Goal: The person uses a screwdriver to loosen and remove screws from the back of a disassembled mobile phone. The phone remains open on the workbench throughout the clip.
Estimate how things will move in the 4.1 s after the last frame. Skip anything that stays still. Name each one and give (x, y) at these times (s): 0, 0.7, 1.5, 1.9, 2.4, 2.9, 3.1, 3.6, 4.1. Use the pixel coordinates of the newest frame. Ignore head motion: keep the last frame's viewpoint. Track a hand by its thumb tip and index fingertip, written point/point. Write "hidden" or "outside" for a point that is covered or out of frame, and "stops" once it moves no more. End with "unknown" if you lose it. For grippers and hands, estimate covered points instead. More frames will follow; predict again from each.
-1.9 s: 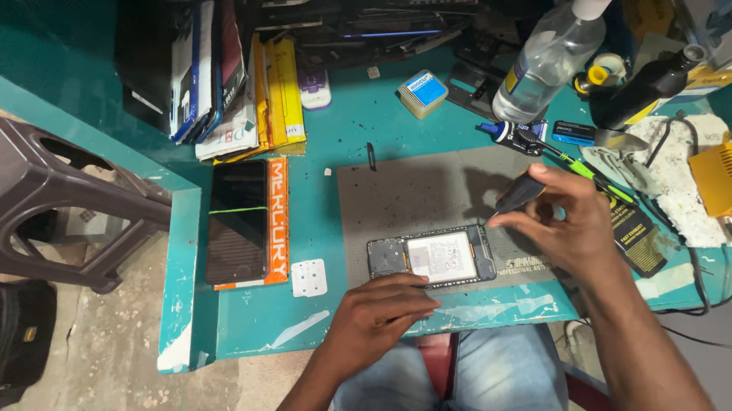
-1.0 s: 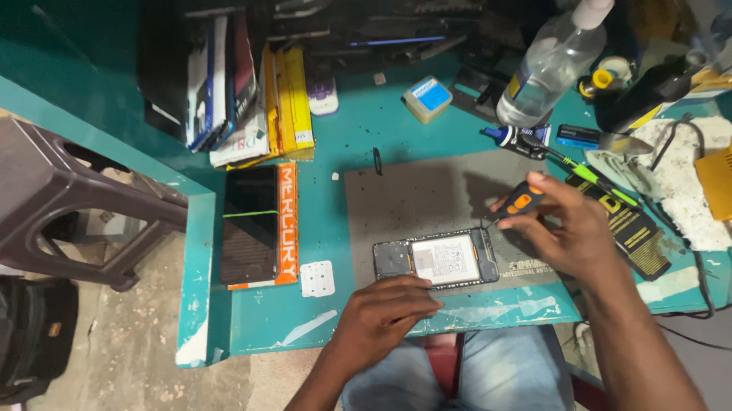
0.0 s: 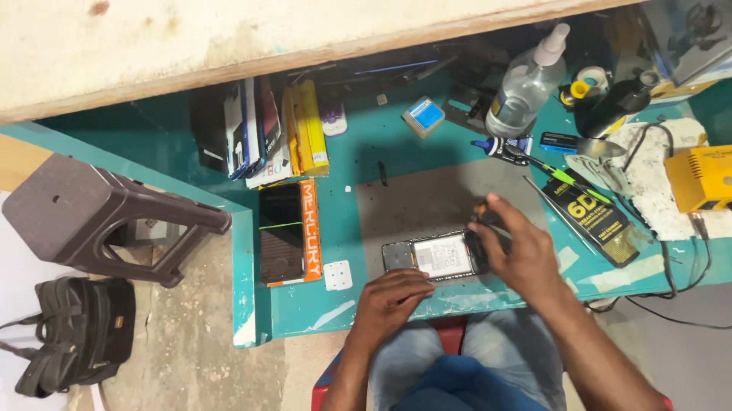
black and orange screwdriver: (484, 213) (488, 211) (547, 279) (546, 283) (545, 285) (524, 284) (524, 263) (495, 229) (490, 228)
left hand: (427, 293)/(430, 285) (446, 273)/(440, 254) (472, 290)/(457, 253) (473, 291)/(456, 254) (473, 292)/(457, 256) (471, 293)/(464, 259) (475, 278)/(469, 243) (441, 250)/(452, 200) (437, 250)/(448, 200)
right hand: (475, 228)/(492, 196) (481, 224)/(503, 196) (520, 286)/(597, 274) (518, 289)/(597, 274) (518, 290)/(595, 276) (513, 287)/(560, 262) (509, 272)/(557, 246) (490, 239)/(522, 214) (485, 239)/(514, 215)

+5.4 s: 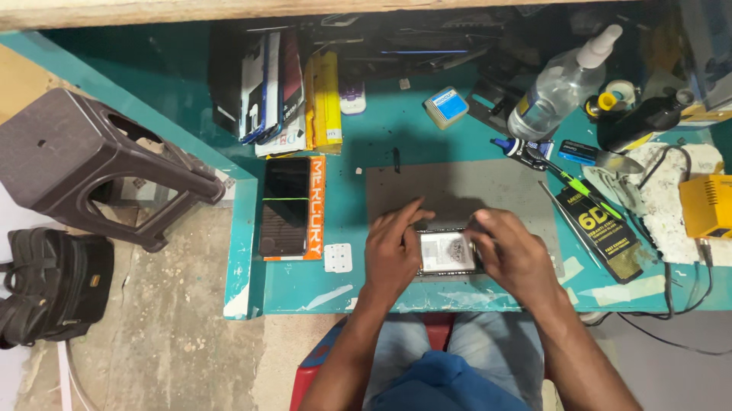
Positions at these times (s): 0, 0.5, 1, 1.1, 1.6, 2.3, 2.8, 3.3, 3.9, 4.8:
black and orange screwdriver: (476, 226) (496, 215) stops
left hand: (410, 227)/(422, 201) (472, 248)/(472, 229) (425, 228)/(429, 216) (415, 232)/(418, 218) (420, 244)/(422, 228) (413, 239)/(417, 227) (397, 223)/(398, 214) (401, 228)/(402, 220) (385, 221)/(388, 225) (431, 307)/(435, 301)
right hand: (479, 236)/(490, 208) (497, 228)/(508, 193) (480, 231)/(506, 196) (489, 232)/(508, 194) (494, 234)/(504, 203) (491, 236)/(517, 196) (487, 234)/(518, 197) (497, 238)/(517, 197) (486, 239)/(510, 196) (481, 232)/(511, 196)

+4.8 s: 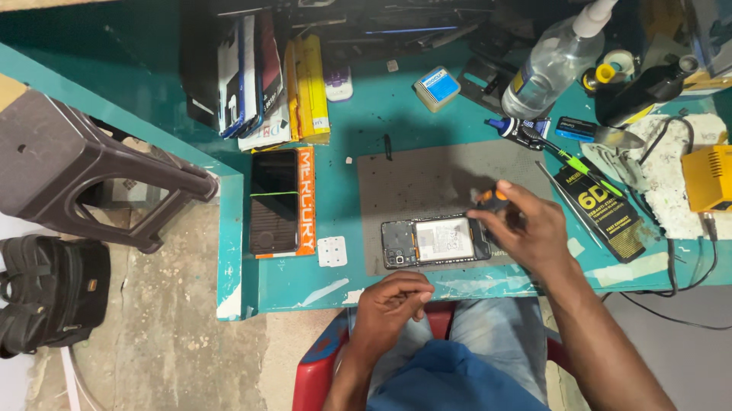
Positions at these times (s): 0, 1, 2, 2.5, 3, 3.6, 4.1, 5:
left hand: (425, 297)/(429, 290) (436, 313)/(440, 304) (444, 327)/(445, 321) (445, 328)/(441, 320) (448, 331)/(443, 324) (450, 332)/(446, 326) (448, 330)/(447, 319) (440, 309)/(443, 300)
right hand: (474, 218)/(502, 178) (477, 218)/(499, 175) (485, 217)/(494, 176) (487, 213)/(491, 171) (483, 213)/(480, 172) (477, 215)/(489, 181) (480, 207)/(490, 176) (487, 213)/(509, 184)

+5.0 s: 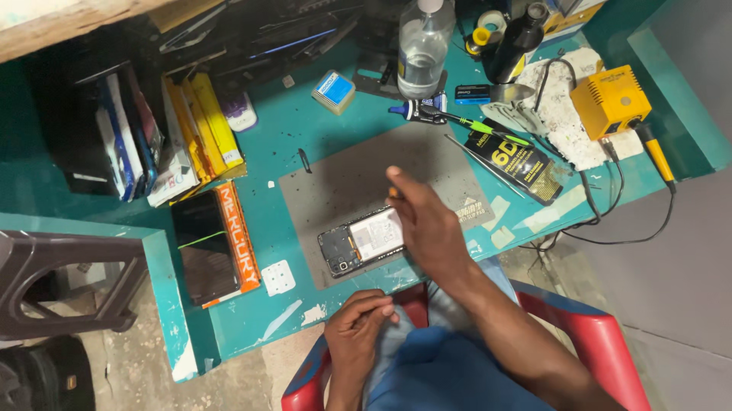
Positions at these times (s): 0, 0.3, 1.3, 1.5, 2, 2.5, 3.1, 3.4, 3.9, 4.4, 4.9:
black and orange screwdriver: (393, 192) (474, 246) (509, 287) (509, 289) (496, 291) (484, 245) (446, 211) (434, 213) (425, 213) stops
left hand: (389, 308)/(388, 299) (388, 291)/(390, 288) (413, 274)/(417, 276) (411, 273)/(417, 276) (411, 274)/(417, 277) (418, 258)/(424, 244) (395, 245)/(417, 223) (392, 246)/(417, 223) (290, 219)/(292, 205) (310, 223)/(316, 214) (316, 225)/(317, 220)
right hand: (397, 204)/(398, 174) (451, 262)/(509, 228) (585, 289)/(485, 287) (584, 291)/(484, 293) (572, 286)/(469, 288) (473, 243)/(519, 233) (446, 216)/(468, 189) (435, 220)/(450, 194) (422, 228)/(431, 191) stops

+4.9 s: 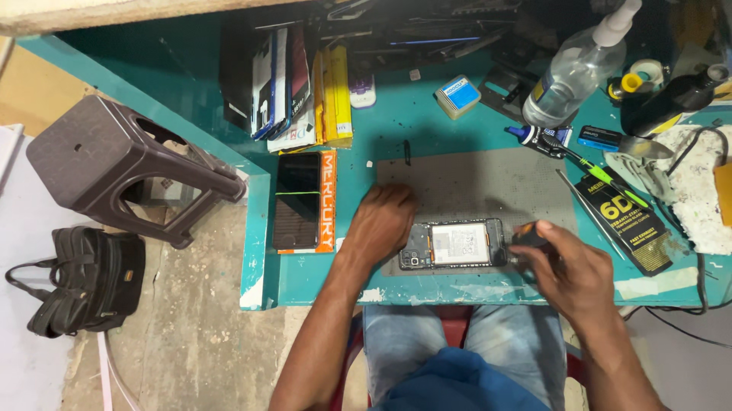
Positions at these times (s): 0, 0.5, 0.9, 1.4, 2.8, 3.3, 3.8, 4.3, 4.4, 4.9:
left hand: (410, 211)/(412, 208) (414, 253)/(413, 254) (423, 278)/(425, 285) (428, 289)/(429, 289) (403, 275)/(412, 289) (416, 279)/(422, 284) (416, 281)/(422, 286) (417, 282)/(423, 286) (416, 282)/(422, 285) (429, 281)/(431, 280)
right hand: (519, 252)/(545, 216) (514, 256)/(550, 224) (525, 258)/(543, 223) (519, 256)/(538, 216) (521, 255)/(548, 212) (522, 259)/(543, 219) (516, 256)/(540, 218) (520, 246)/(551, 211) (519, 244)/(556, 212) (505, 251)/(530, 221)

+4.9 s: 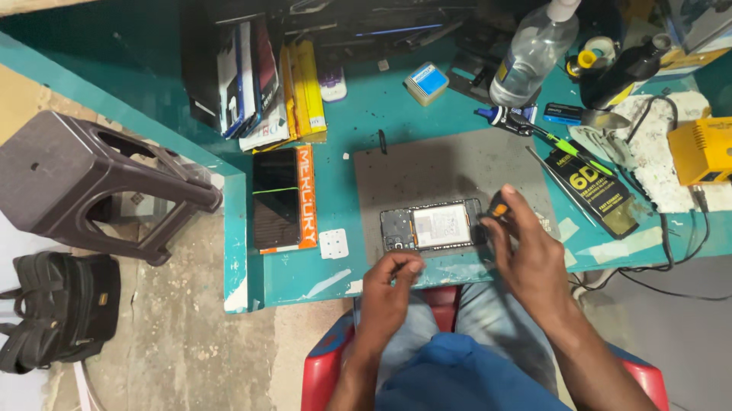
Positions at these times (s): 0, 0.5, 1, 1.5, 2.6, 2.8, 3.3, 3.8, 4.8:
black and orange screwdriver: (499, 208) (497, 215) (565, 251) (563, 281) (561, 273) (569, 257) (528, 214) (515, 212) (530, 228)
left hand: (417, 263)/(420, 262) (451, 262)/(451, 261) (452, 259)/(461, 264) (469, 260)/(481, 265) (480, 265)/(488, 272) (486, 264)/(490, 262) (455, 238)/(482, 225) (448, 249)/(479, 228) (454, 258)/(493, 238)
right hand: (488, 225)/(510, 191) (495, 220)/(510, 200) (530, 251)/(606, 244) (524, 278)/(615, 282) (532, 271)/(609, 262) (543, 263)/(619, 246) (516, 223)/(560, 197) (510, 222)/(542, 196) (521, 238)/(557, 214)

